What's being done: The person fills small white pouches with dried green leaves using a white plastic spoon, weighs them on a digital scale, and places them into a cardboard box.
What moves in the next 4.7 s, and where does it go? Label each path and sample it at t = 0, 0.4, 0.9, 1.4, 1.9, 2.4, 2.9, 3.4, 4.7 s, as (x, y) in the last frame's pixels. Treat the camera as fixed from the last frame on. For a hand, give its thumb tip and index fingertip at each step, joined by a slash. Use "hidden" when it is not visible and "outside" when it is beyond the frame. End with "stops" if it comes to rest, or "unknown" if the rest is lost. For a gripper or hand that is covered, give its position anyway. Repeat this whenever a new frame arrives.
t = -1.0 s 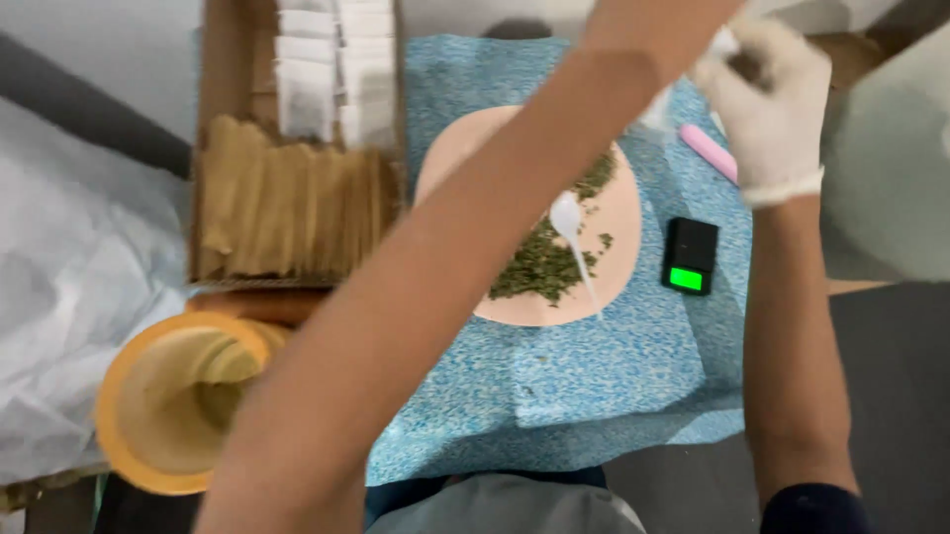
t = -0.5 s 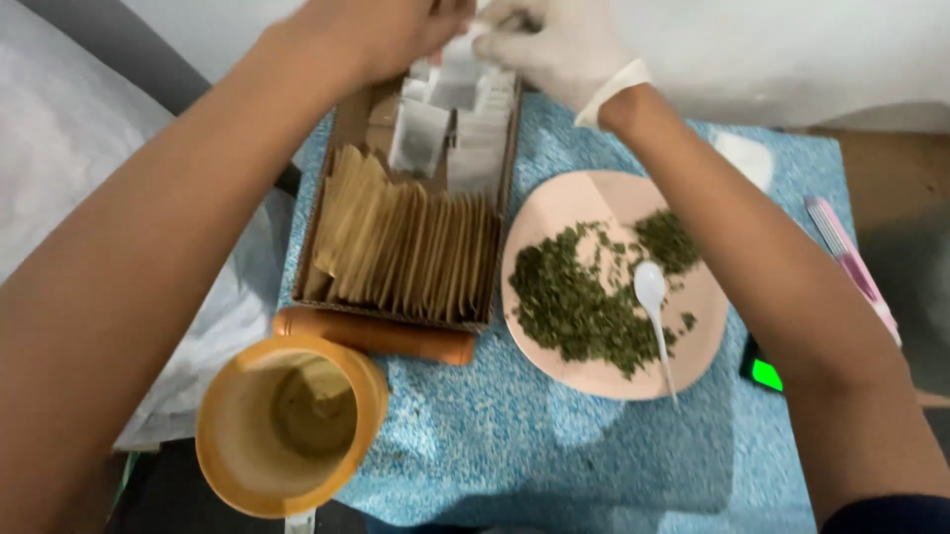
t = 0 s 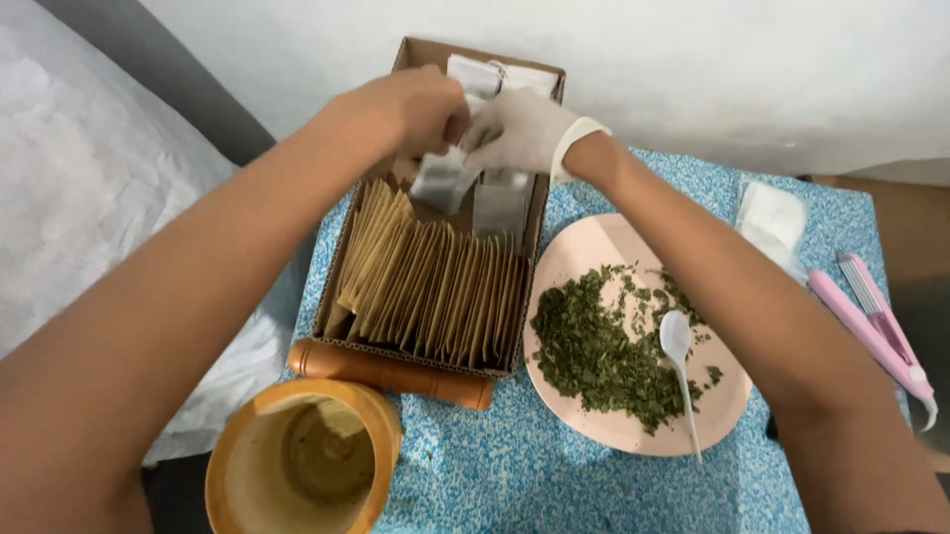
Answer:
bunch of filled white pouches: (444, 175) (441, 172) (434, 175) (447, 173) (449, 167) (450, 170) (448, 113) (457, 110) (458, 116)
left hand: (437, 137)/(446, 156) (413, 141)/(441, 139) (436, 145)/(427, 139) (443, 143)/(442, 126) (438, 146)/(437, 132) (441, 154)/(439, 128) (421, 86)/(433, 74) (427, 120)/(426, 90) (424, 112)/(448, 111)
right hand: (461, 163)/(462, 162) (479, 130)/(487, 141) (446, 156)/(451, 154) (446, 152)/(475, 149) (456, 146)/(461, 133) (465, 144)/(467, 135) (458, 77)/(468, 84) (463, 83)/(442, 61) (484, 87)/(469, 63)

